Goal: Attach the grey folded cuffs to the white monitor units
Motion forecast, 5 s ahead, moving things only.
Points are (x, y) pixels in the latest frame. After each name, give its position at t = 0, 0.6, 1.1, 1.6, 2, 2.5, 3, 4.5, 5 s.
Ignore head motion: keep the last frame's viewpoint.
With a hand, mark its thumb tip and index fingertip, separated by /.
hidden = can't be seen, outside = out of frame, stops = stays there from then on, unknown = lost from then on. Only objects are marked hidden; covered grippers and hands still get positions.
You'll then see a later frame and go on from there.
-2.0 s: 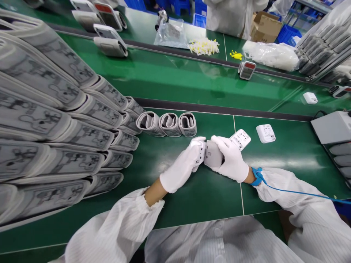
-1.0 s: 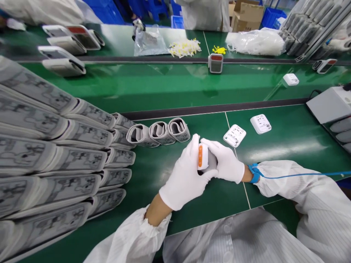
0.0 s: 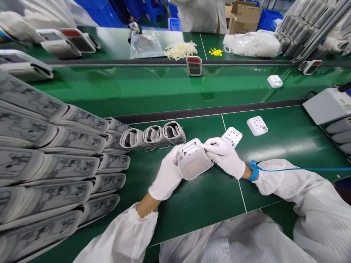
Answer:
white monitor unit: (190, 149) (195, 158) (197, 165) (190, 163) (193, 167) (185, 160) (191, 161) (123, 31) (97, 43)
grey folded cuff: (195, 164) (196, 176) (200, 181) (195, 180) (194, 183) (190, 177) (190, 179) (122, 42) (102, 59)
left hand: (199, 158)/(193, 144) (198, 169)/(193, 158) (201, 176)/(199, 168) (198, 170)/(192, 166) (200, 174)/(195, 166) (195, 157)/(190, 160) (193, 163)/(191, 154) (200, 146)/(205, 133) (202, 146)/(209, 137)
right hand: (207, 153)/(197, 146) (204, 166)/(197, 152) (206, 171)/(201, 169) (202, 158)/(204, 164) (200, 163)/(204, 164) (198, 158)/(199, 157) (200, 173)/(196, 159) (170, 50)/(180, 54) unknown

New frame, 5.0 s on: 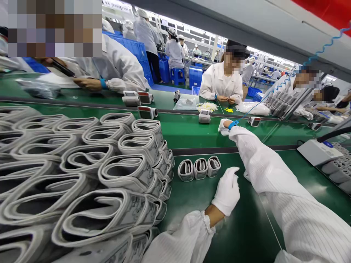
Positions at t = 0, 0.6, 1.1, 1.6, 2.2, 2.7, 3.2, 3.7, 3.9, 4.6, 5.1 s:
white monitor unit: hidden (236, 149) (247, 188) (247, 185) (247, 181) (234, 180) (240, 185) (233, 189) (233, 190) (236, 193) (240, 183)
grey folded cuff: (213, 166) (213, 166) (213, 166) (217, 163) (239, 177) (230, 182) (241, 167) (233, 178) (232, 181) (231, 188) (231, 181)
left hand: (234, 177)/(239, 169) (246, 180)/(236, 163) (218, 192)/(211, 169) unknown

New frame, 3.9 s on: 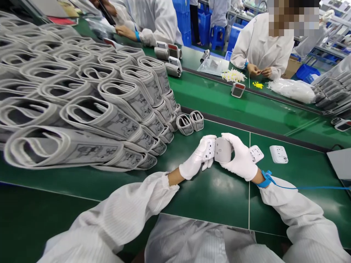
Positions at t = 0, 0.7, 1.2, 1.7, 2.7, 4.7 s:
white monitor unit: (209, 149) (210, 156) (211, 150) (204, 145) (206, 152) (236, 89)
grey folded cuff: (223, 150) (219, 157) (221, 152) (211, 156) (205, 166) (234, 94)
left hand: (203, 138)/(217, 139) (211, 144)/(219, 142) (221, 162)/(215, 134) (211, 154)/(213, 136) (216, 150)/(218, 147) (243, 151)/(249, 137)
right hand: (220, 157)/(221, 136) (214, 160)/(213, 142) (216, 160)/(220, 140) (221, 152)/(218, 141) (217, 158)/(220, 157) (232, 89)/(236, 87)

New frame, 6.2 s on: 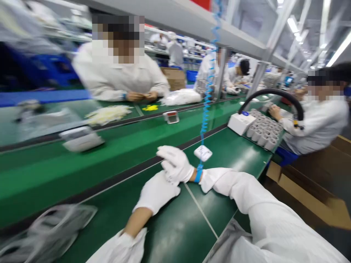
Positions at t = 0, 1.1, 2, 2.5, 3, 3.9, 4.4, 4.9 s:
white monitor unit: hidden (99, 231) (127, 214) (183, 185) (180, 183) (170, 185) (162, 187) (163, 186)
grey folded cuff: (74, 219) (143, 176) (171, 159) (192, 156) (196, 153) (186, 165) (182, 174) (183, 178)
left hand: (181, 179)/(184, 174) (116, 225)/(97, 220) (151, 204)/(125, 202) (175, 173)/(183, 167) (180, 186)/(171, 167) (159, 186)/(169, 173) (158, 175)/(174, 170) (160, 174)/(170, 167)
right hand: (163, 160)/(155, 154) (129, 173)/(131, 168) (171, 148)/(163, 155) (196, 148)/(188, 148) (197, 147)/(190, 151) (183, 183)/(181, 156) (176, 194)/(175, 163) (176, 193)/(174, 165)

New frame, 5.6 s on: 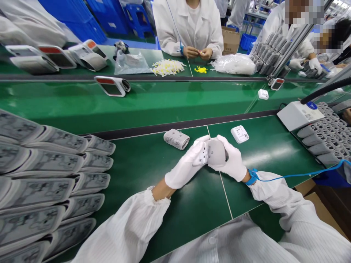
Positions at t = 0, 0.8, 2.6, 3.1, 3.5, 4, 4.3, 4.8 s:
white monitor unit: (201, 153) (206, 154) (212, 140) (205, 121) (163, 75) (140, 73) stops
grey folded cuff: (217, 152) (216, 157) (209, 155) (207, 138) (162, 84) (143, 83) stops
white monitor unit: (263, 94) (263, 94) (263, 94) (263, 94) (263, 94) (263, 94) (201, 99) (188, 119)
left hand: (201, 140)/(210, 136) (217, 160)/(207, 135) (220, 150)/(219, 142) (203, 130)/(203, 128) (154, 107)/(154, 96) (156, 113)/(161, 108) (153, 113)/(159, 109) (175, 113)/(181, 113)
right hand: (208, 164)/(215, 135) (209, 163)/(211, 140) (205, 153)/(207, 142) (214, 134)/(210, 120) (171, 88)/(177, 85) unknown

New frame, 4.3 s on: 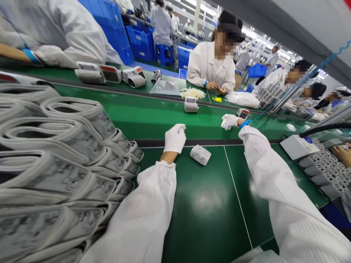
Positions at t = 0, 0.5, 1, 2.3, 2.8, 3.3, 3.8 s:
grey folded cuff: (200, 154) (200, 154) (202, 155) (219, 179) (216, 178) (216, 184) (217, 181)
white monitor unit: (227, 124) (214, 135) (155, 169) (191, 186) (193, 181) (196, 187) (199, 183)
left hand: (181, 130)/(186, 127) (212, 133)/(212, 133) (169, 154)/(182, 152) (217, 183)/(217, 170) (196, 167)/(214, 172) (206, 174)/(210, 171) (221, 194)/(203, 161)
right hand: (220, 119)/(222, 119) (219, 149)/(220, 126) (206, 165)/(196, 139) (213, 199)/(214, 162) (212, 189)/(211, 165) (212, 191)/(208, 170) (209, 192)/(210, 166)

